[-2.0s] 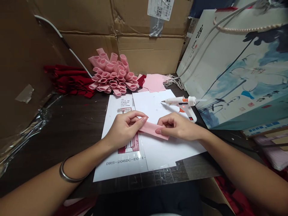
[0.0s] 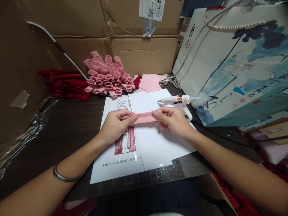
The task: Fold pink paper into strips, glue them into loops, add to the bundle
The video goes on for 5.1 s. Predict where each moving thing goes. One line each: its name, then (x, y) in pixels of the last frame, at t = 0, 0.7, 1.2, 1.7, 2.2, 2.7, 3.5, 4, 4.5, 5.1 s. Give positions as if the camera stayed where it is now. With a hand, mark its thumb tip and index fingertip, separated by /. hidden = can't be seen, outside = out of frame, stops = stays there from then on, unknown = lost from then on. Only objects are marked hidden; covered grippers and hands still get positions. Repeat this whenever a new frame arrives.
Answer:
pink folded tube: (145, 118) (144, 116) (144, 115) (142, 118) (143, 111) (127, 82) (101, 51) (106, 51) (103, 51) (103, 51)
left hand: (139, 117)/(137, 120) (136, 113)/(134, 109) (138, 114)/(133, 119) (137, 111)/(136, 116) (132, 110)/(132, 102) (123, 87)/(129, 82) (99, 53)/(97, 55) (112, 51)/(106, 45) (147, 82)/(151, 77) (152, 88)/(149, 90)
right hand: (152, 112)/(153, 119) (152, 114)/(153, 118) (154, 110)/(156, 114) (151, 117)/(149, 119) (152, 117)/(147, 114) (147, 128)/(145, 103) (148, 127)/(141, 115) (147, 129)/(139, 119) (147, 129)/(138, 121) (147, 129)/(138, 123)

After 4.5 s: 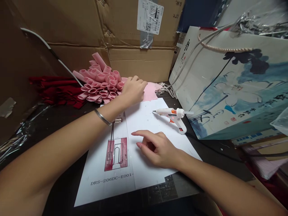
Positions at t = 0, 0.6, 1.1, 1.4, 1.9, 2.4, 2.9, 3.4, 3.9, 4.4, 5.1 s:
pink square sheet: (150, 91) (149, 90) (149, 90) (148, 79) (142, 123) (144, 122) (141, 141) (142, 141) (140, 141) (141, 141) (145, 137)
left hand: (144, 92)/(148, 87) (149, 98)/(146, 99) (149, 99)/(149, 101) (144, 77)/(146, 77) (123, 109)/(132, 115) (137, 128)/(138, 124) (128, 129)/(134, 132) (131, 137)/(137, 140) (128, 129)/(132, 134) (136, 133)/(139, 126) (138, 137)/(142, 134)
right hand: (141, 145)/(132, 136) (141, 145)/(132, 138) (141, 145)/(132, 132) (143, 136)/(139, 127) (147, 128)/(150, 132) (152, 126)/(147, 125) (149, 150)/(144, 143) (146, 144)/(143, 137) (148, 150)/(144, 141) (145, 148)/(145, 141) (149, 145)/(151, 137)

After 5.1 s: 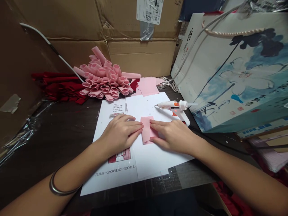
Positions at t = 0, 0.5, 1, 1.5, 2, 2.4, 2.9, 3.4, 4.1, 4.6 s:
left hand: (139, 130)/(144, 128) (143, 131)/(149, 133) (145, 137)/(147, 126) (144, 137)/(147, 126) (146, 140)/(147, 124) (146, 139)/(148, 124) (146, 140)/(147, 124) (146, 139)/(147, 125) (141, 131)/(148, 123) (146, 139)/(147, 125)
right hand: (151, 138)/(153, 131) (151, 137)/(149, 125) (153, 136)/(149, 126) (155, 135)/(151, 129) (160, 129)/(155, 126) (156, 134)/(154, 130) (158, 129)/(152, 130) (150, 138)/(143, 132) (146, 159)/(143, 144) (151, 138)/(144, 136)

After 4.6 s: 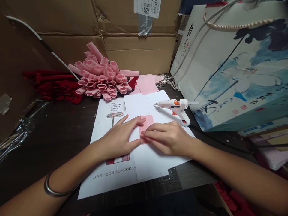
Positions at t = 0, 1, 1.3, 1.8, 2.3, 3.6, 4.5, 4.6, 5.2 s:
white hot glue gun: (176, 107) (176, 107) (176, 107) (176, 107) (176, 107) (176, 106) (172, 109) stops
left hand: (145, 139)/(146, 125) (139, 132)/(137, 134) (138, 128)/(137, 128) (138, 125)/(142, 116) (142, 134)/(147, 128) (148, 137)/(147, 128) stops
right hand: (150, 139)/(143, 137) (150, 143)/(140, 141) (151, 143)/(141, 142) (150, 145)/(142, 143) (155, 133)/(148, 130) (170, 114)/(172, 111) (168, 115)/(175, 123) (168, 115)/(174, 123) (167, 115)/(166, 118)

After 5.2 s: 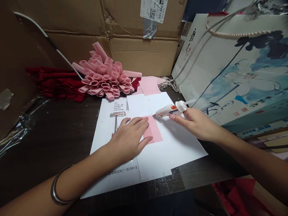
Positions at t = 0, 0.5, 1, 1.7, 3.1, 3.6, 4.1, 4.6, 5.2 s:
white hot glue gun: (174, 110) (174, 110) (174, 111) (187, 119) (188, 129) (187, 128) (186, 126) (181, 125) (182, 113)
right hand: (171, 115)/(169, 118) (171, 115)/(175, 121) (171, 116)/(180, 124) (182, 127)/(190, 137) (184, 138)/(193, 144) (183, 137)/(192, 142) (182, 135)/(189, 140) (178, 132)/(184, 136) (176, 119)/(172, 117)

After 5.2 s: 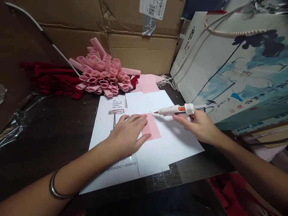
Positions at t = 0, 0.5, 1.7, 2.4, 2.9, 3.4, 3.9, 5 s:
left hand: (149, 134)/(148, 124) (149, 134)/(147, 126) (150, 135)/(147, 125) (143, 131)/(142, 129) (141, 131)/(140, 128) (140, 131)/(144, 121) (139, 130)/(143, 119) (141, 128)/(146, 118)

